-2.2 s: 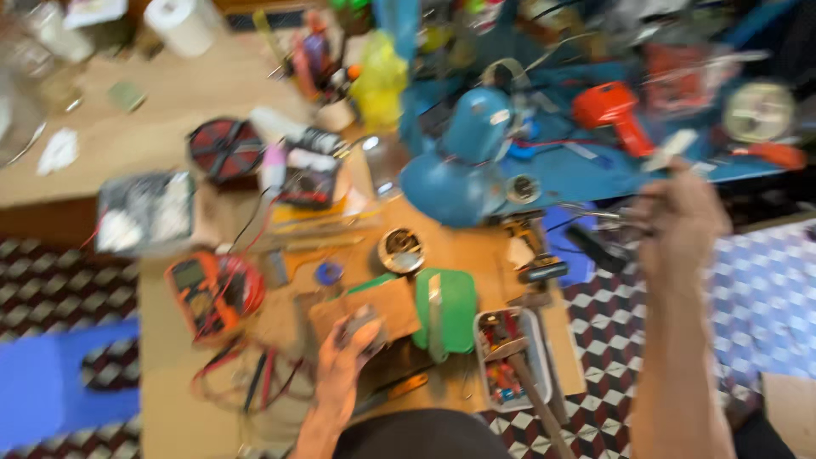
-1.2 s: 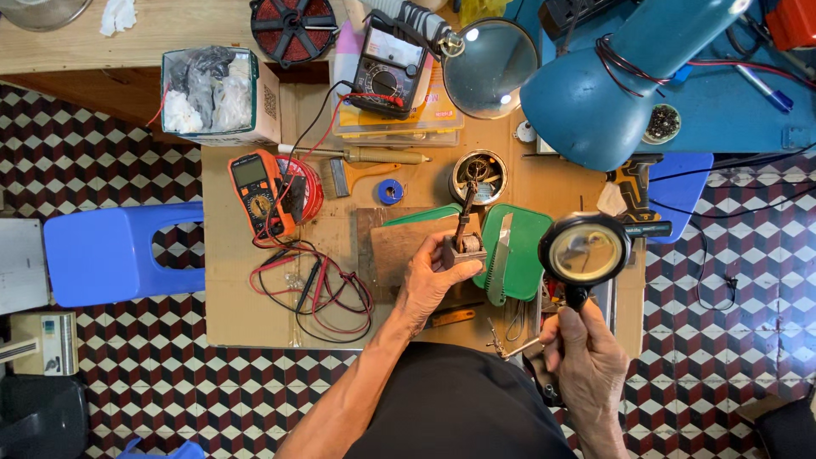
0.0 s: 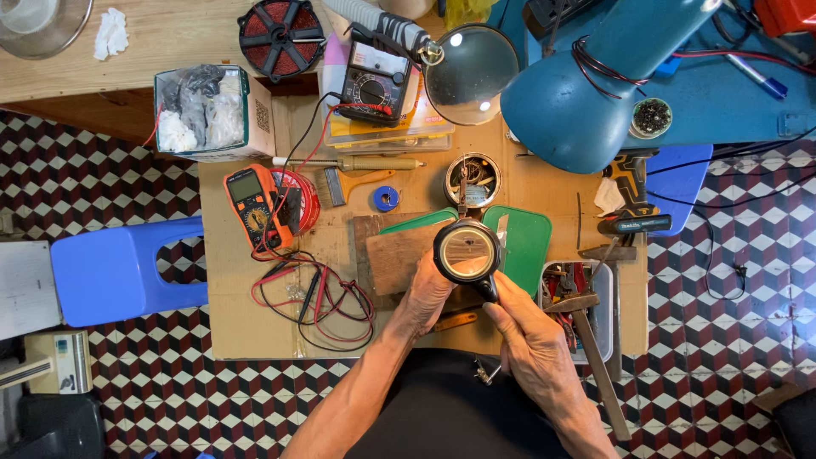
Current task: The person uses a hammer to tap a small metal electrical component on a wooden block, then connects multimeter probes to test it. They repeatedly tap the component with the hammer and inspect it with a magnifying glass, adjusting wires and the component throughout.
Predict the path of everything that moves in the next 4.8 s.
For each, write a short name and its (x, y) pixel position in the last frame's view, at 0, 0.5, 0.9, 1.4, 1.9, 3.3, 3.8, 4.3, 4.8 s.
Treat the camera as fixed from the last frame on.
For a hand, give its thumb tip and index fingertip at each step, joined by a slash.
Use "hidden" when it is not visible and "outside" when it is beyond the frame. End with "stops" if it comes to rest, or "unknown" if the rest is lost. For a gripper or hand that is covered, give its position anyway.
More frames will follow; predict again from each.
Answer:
black magnifying glass with clip stand: (477, 272) (478, 265) (479, 256) (476, 239) (477, 237) (475, 240) (477, 241) stops
small metal transformer with copper prongs: (464, 242) (467, 237) (467, 230) (466, 215) (467, 214) (465, 223) stops
left hand: (472, 263)/(476, 241) (461, 254)/(473, 239) (470, 242)/(478, 228) (474, 231)/(479, 202) (474, 226)/(478, 196) (447, 233)/(464, 219) (455, 240)/(465, 223) (446, 239)/(464, 220) (444, 239)/(466, 218)
right hand: (492, 310)/(484, 276) (495, 303)/(487, 270) (495, 296)/(487, 262) (492, 279)/(485, 245) (492, 274)/(488, 239) (492, 278)/(487, 243) (494, 280)/(487, 247) (493, 283)/(488, 250) (493, 286)/(487, 253)

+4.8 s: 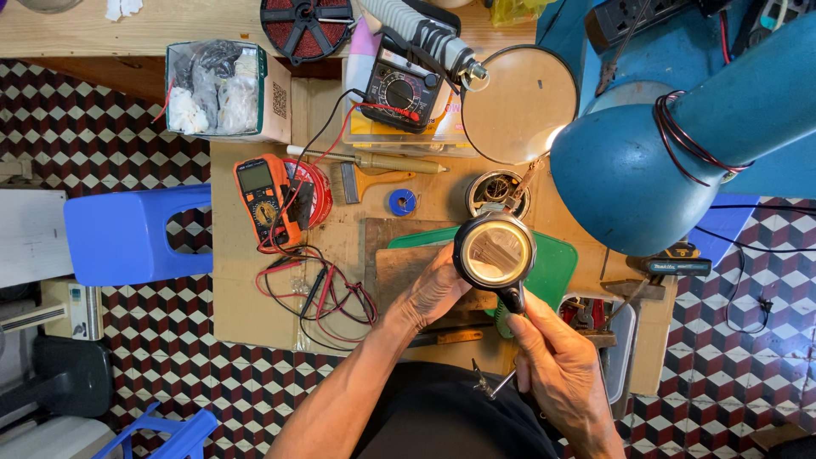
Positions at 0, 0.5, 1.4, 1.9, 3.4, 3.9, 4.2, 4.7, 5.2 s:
black magnifying glass with clip stand: (501, 275) (501, 273) (498, 269) (493, 271) (492, 267) (490, 270) (490, 270) (487, 270) (568, 343)
small metal transformer with copper prongs: (492, 247) (493, 248) (494, 249) (490, 253) (495, 252) (496, 252) (498, 253) (495, 251) (439, 269)
left hand: (466, 262)/(490, 232) (460, 261)/(490, 233) (455, 264)/(492, 237) (462, 264)/(489, 238) (454, 266)/(494, 243) (450, 256)/(491, 248) (463, 251)/(487, 251) (457, 250)/(482, 251) (418, 264)/(448, 252)
right hand: (513, 323)/(510, 283) (514, 323)/(510, 284) (514, 322)/(512, 284) (512, 326)/(509, 287) (516, 322)/(516, 287) (517, 323)/(515, 288) (517, 324)/(515, 288) (513, 321)/(512, 287) (565, 367)/(557, 360)

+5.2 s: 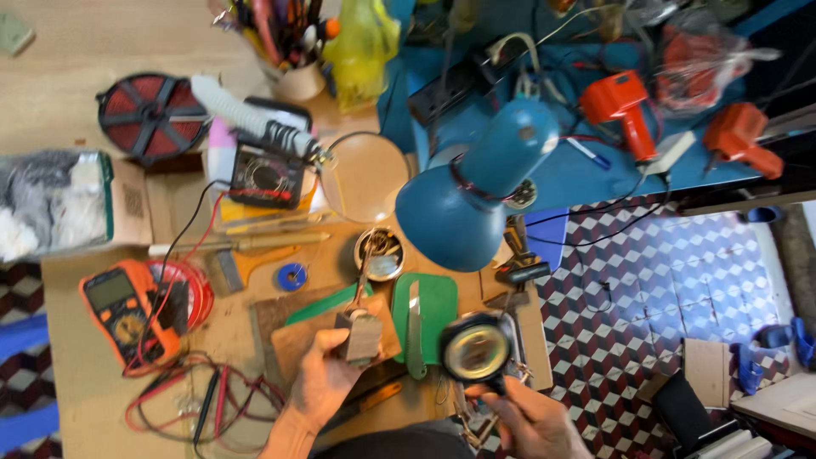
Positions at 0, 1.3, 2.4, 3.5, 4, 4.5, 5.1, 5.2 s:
black magnifying glass with clip stand: (482, 370) hidden (574, 173) stops
small metal transformer with copper prongs: (361, 334) (325, 356) (376, 320) (373, 299) (366, 310) (366, 316) (363, 322) (363, 322)
small thin amber strip: hidden hidden hidden (408, 307) (390, 309) (382, 314) stops
left hand: (339, 334)/(366, 315) (344, 373)/(316, 344) (396, 341)/(367, 307) (391, 313)/(360, 284) (382, 323)/(363, 288) (377, 331)/(363, 294) (369, 336)/(360, 297) (371, 336)/(361, 296)
right hand: (493, 393)/(486, 388) (627, 228)/(617, 230) (370, 351)/(360, 328) (421, 311)/(421, 296) (401, 315)/(397, 309) (395, 315)/(390, 313) (389, 312)/(384, 315) (388, 312)/(384, 316)

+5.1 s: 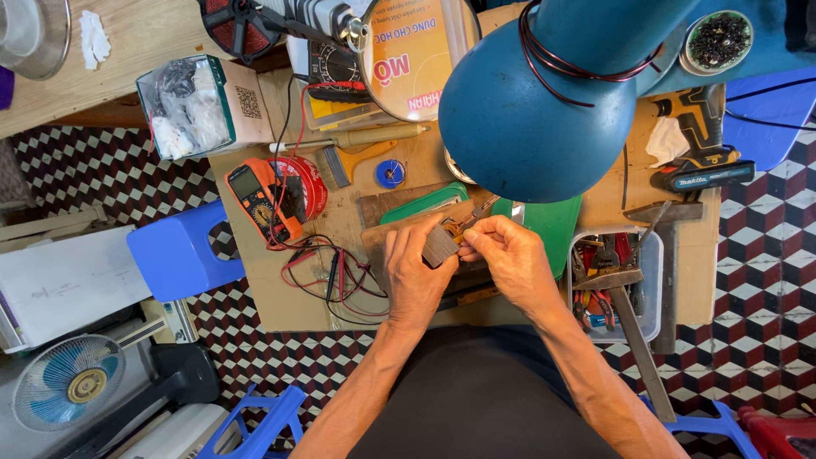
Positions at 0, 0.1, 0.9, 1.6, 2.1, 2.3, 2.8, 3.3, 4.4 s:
small metal transformer with copper prongs: (442, 242) (442, 243) (447, 241) (448, 244) (453, 242) (454, 244) (456, 243) (456, 243) (467, 237)
left hand: (450, 257)/(439, 217) (452, 258)/(440, 216) (456, 259)/(439, 216) (459, 260)/(441, 219) (457, 262)/(442, 219) (458, 261)/(441, 220) (461, 262)/(442, 218) (431, 275)/(417, 259) (449, 261)/(456, 260)
right hand: (473, 233)/(468, 236) (472, 233)/(469, 237) (478, 230)/(473, 233) (475, 237)/(471, 237) (487, 233)/(481, 231) (486, 233)/(482, 231) (481, 239)/(478, 239) (491, 237)/(489, 235) (479, 252)/(496, 227)

